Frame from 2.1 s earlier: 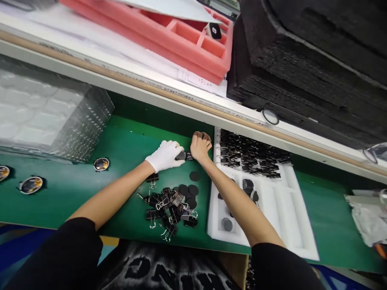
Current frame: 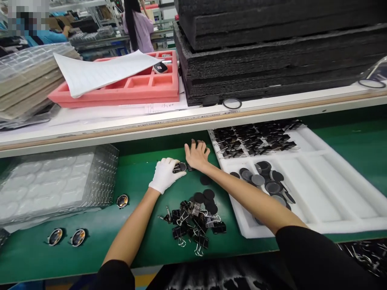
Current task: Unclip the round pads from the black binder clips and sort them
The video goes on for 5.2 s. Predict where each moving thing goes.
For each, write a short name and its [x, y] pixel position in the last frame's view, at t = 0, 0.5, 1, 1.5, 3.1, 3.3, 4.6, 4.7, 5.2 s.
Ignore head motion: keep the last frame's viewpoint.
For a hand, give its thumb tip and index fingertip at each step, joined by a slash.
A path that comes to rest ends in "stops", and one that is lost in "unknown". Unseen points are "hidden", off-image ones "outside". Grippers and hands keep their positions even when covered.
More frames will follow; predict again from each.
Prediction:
round watch case: [182, 167] [184, 167] [182, 162] [265, 153] hidden hidden hidden hidden hidden
black binder clip: [177, 168] [180, 169] [178, 163] [259, 154] hidden hidden hidden hidden hidden
black binder clip: [190, 167] [190, 166] [187, 162] [277, 152] hidden hidden hidden hidden hidden
round watch case: [122, 201] [122, 201] [122, 201] [122, 201] [122, 201] [123, 204] [182, 172] stops
left hand: [183, 172]/[178, 164] [186, 173]/[182, 163] [181, 162]/[178, 157] [176, 158]/[178, 161] [149, 183]/[146, 177] [129, 202]/[116, 196] [186, 175]/[184, 159] stops
right hand: [185, 145]/[191, 139] [191, 146]/[193, 142] [185, 145]/[184, 145] [270, 156]/[260, 150] unknown

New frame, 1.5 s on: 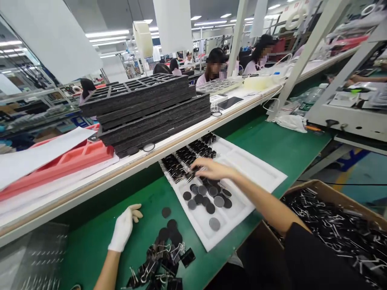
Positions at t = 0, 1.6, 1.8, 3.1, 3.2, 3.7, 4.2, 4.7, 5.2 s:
round watch case: [76, 288] [76, 288] outside [146, 217] stops
black binder clip: hidden hidden hidden hidden hidden [153, 230] [158, 207] [154, 206] [159, 205]
left hand: [130, 207]/[139, 208] [106, 252]/[105, 245] outside [150, 219]/[146, 203] [151, 218]/[146, 202] [150, 216]/[146, 205] [143, 213]/[144, 213] [154, 218]/[143, 212] [153, 218]/[147, 215]

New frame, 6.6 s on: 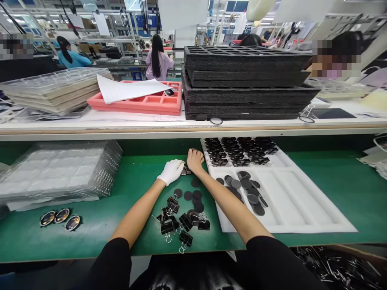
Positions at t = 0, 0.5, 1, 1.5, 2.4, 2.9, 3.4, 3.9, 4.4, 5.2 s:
round watch case: [184, 168] [182, 168] [180, 167] [182, 169] [182, 167] [184, 168] [186, 169] [184, 166] [182, 165] [289, 152]
black binder clip: [187, 170] [182, 168] [176, 167] [176, 167] [177, 168] [178, 167] [181, 168] [180, 166] [179, 165] [283, 151]
black binder clip: hidden hidden [186, 176] [188, 170] [189, 168] [189, 170] [190, 170] [188, 166] [186, 166] [296, 152]
left hand: [183, 165]/[184, 165] [182, 169]/[176, 164] [181, 168]/[174, 166] [179, 166]/[183, 160] [180, 172]/[180, 162] [180, 171]/[182, 164] [183, 173]/[185, 165] [177, 155]/[176, 167] [176, 154]/[173, 169] [179, 155]/[180, 160]
right hand: [191, 150]/[191, 152] [179, 168]/[179, 169] [188, 172]/[188, 175] [193, 166]/[196, 171] [188, 150]/[192, 149] [191, 153]/[193, 151] [191, 153]/[193, 152] [186, 168]/[186, 163] [186, 165]/[186, 162] [294, 153]/[290, 149]

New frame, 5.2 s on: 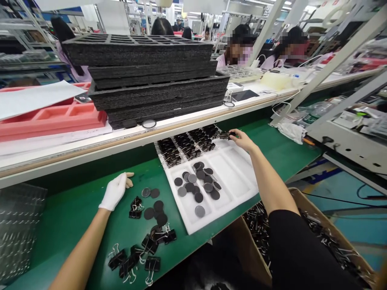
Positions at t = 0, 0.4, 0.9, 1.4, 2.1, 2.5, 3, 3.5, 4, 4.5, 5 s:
round watch case: outside outside outside outside [126, 200] [125, 198] [126, 197] [131, 202] [126, 201] [123, 198] [125, 197]
black round pad: hidden hidden hidden hidden [149, 193] [130, 197] [126, 195] stops
black binder clip: hidden hidden hidden [139, 208] [139, 208] [139, 208] [139, 211] [131, 195] [131, 193] [143, 184] [145, 188]
left hand: [126, 173]/[133, 176] [127, 173]/[132, 179] [107, 192]/[121, 192] outside [128, 205]/[124, 186] [128, 202]/[126, 184] [126, 197]/[125, 184] [138, 203]/[130, 200] [132, 201]/[130, 197] [131, 208]/[122, 218] [130, 199]/[125, 194]
right hand: [230, 135]/[227, 133] [222, 139]/[219, 135] [231, 141]/[227, 138] [204, 184]/[191, 179] [151, 196]/[146, 192] [134, 199]/[127, 198] [135, 207]/[144, 208] [129, 195]/[137, 191] [127, 190]/[141, 187] [139, 179]/[143, 179] [133, 176]/[136, 178]

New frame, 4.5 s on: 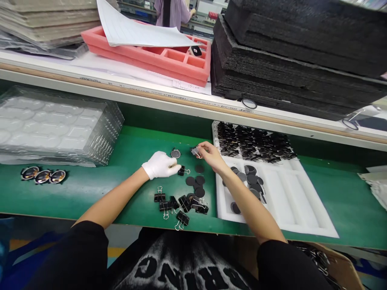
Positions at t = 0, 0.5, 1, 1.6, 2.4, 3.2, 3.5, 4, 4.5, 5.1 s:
round watch case: [175, 154] [174, 154] [181, 159] [185, 157] [178, 152] [182, 156] [183, 155] [195, 158] [315, 157] [302, 161]
black round pad: [175, 153] [174, 152] [181, 157] [185, 157] [178, 151] [182, 156] [183, 154] [195, 157] hidden hidden
black binder clip: [196, 152] [191, 156] [191, 156] [191, 157] [172, 151] [176, 156] [178, 155] [189, 157] [308, 156] [294, 158]
black binder clip: [181, 171] [181, 171] [181, 171] [181, 171] [188, 156] [188, 157] [188, 155] [199, 159] [324, 160] hidden
left hand: [179, 165]/[168, 168] [176, 158]/[173, 151] [182, 163]/[178, 156] [187, 161]/[184, 154] [174, 156]/[173, 144] [179, 160]/[179, 152] [179, 159]/[179, 150] [188, 143]/[182, 159] [173, 157]/[170, 155] [175, 156]/[172, 155]
right hand: [197, 145]/[197, 148] [188, 140]/[187, 144] [191, 138]/[189, 134] [194, 134]/[193, 131] [187, 153]/[194, 156] [194, 137]/[194, 137] [193, 134]/[191, 136] [194, 161]/[194, 159] [310, 159]/[308, 153] [299, 165]/[302, 153]

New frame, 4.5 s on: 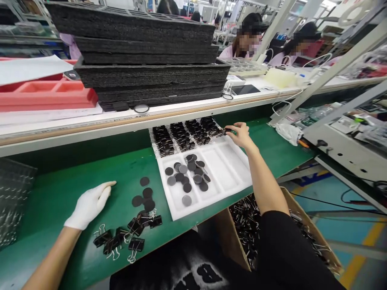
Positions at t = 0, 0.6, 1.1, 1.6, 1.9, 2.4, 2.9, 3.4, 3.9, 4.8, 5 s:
round watch case: outside outside outside outside outside [73, 255] [102, 205] [124, 186] [125, 186] [120, 185] [122, 183]
round watch case: outside outside outside outside outside [28, 249] [85, 215] [76, 204] stops
black round pad: hidden hidden hidden hidden hidden hidden [137, 204] [119, 187] [119, 188] [115, 186] [118, 184]
black binder clip: [103, 238] [103, 238] [103, 238] [103, 238] [103, 238] [103, 238] [103, 238] [103, 238] [103, 238] [132, 178] [132, 178]
left hand: [110, 189]/[113, 185] [114, 186]/[116, 185] [30, 253]/[29, 243] unknown
right hand: [227, 133]/[225, 129] [226, 140]/[224, 130] [213, 150]/[209, 139] [147, 236]/[141, 223] [150, 234]/[142, 222] [147, 226]/[144, 216] [138, 209]/[132, 207] [123, 190]/[119, 185] [128, 190]/[118, 187] [131, 173]/[135, 176] [124, 172]/[130, 167]

